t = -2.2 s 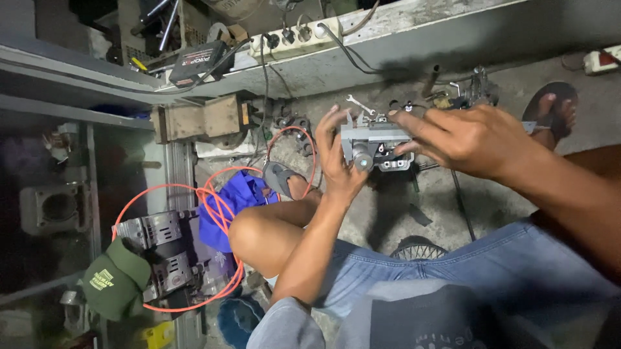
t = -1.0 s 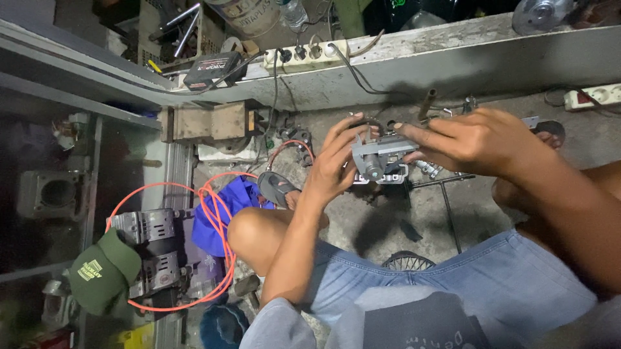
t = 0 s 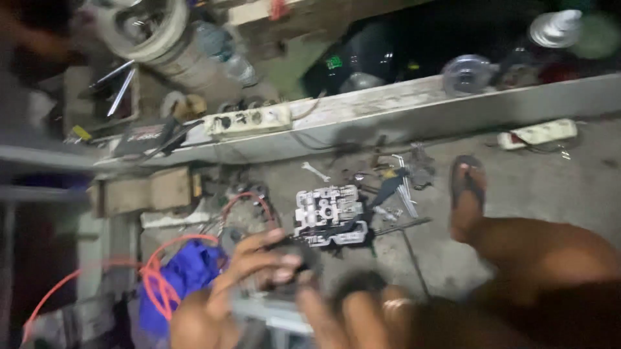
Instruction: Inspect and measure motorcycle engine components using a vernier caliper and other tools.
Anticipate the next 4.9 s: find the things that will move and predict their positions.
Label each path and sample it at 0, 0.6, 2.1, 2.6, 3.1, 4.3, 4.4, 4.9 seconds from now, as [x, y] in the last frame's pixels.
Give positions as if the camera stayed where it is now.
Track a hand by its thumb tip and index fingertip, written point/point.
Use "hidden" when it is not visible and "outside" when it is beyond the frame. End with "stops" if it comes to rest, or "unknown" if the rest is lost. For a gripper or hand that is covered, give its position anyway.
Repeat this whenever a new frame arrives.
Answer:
steel vernier caliper: [321, 238] [355, 214] [359, 203] [358, 200] [352, 198] [350, 188] [347, 182] [341, 193]
metal camshaft with sprocket: [289, 271] [339, 231] [334, 221] [334, 222] [328, 215] [327, 211] [323, 208] [317, 215]
left hand: [269, 305]/[288, 275] [323, 234]/[328, 217] [319, 229]/[320, 216] [326, 225]/[319, 219] [325, 219]/[307, 208] [319, 214]/[311, 201] [319, 206]/[309, 192] [315, 205]/[307, 202]

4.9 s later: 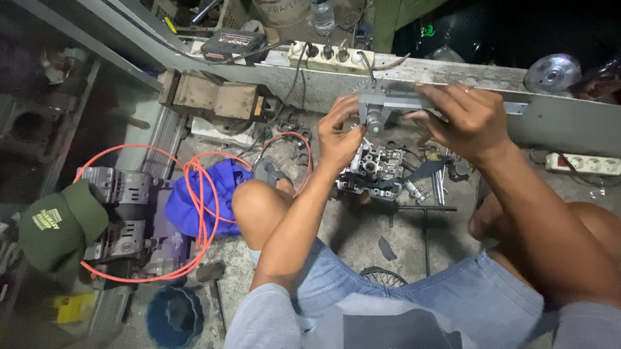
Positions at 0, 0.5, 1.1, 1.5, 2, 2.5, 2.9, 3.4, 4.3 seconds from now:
steel vernier caliper: [408, 101] [405, 106] [405, 107] [406, 111] [410, 113] [407, 108] [401, 108] [407, 109] [402, 104]
left hand: [374, 114]/[370, 106] [371, 117]/[369, 106] [372, 124]/[371, 105] [371, 126]/[373, 111] [374, 127]/[375, 112] [374, 124]/[369, 112] [371, 119]/[360, 115] [377, 128]/[374, 112] [370, 126]/[366, 107]
right hand: [415, 110]/[419, 91] [415, 116]/[416, 96] [413, 122]/[417, 94] [414, 126]/[415, 97] [416, 126]/[418, 100] [413, 124]/[415, 92] [407, 125]/[411, 95] [411, 119]/[417, 101] [412, 120]/[411, 92]

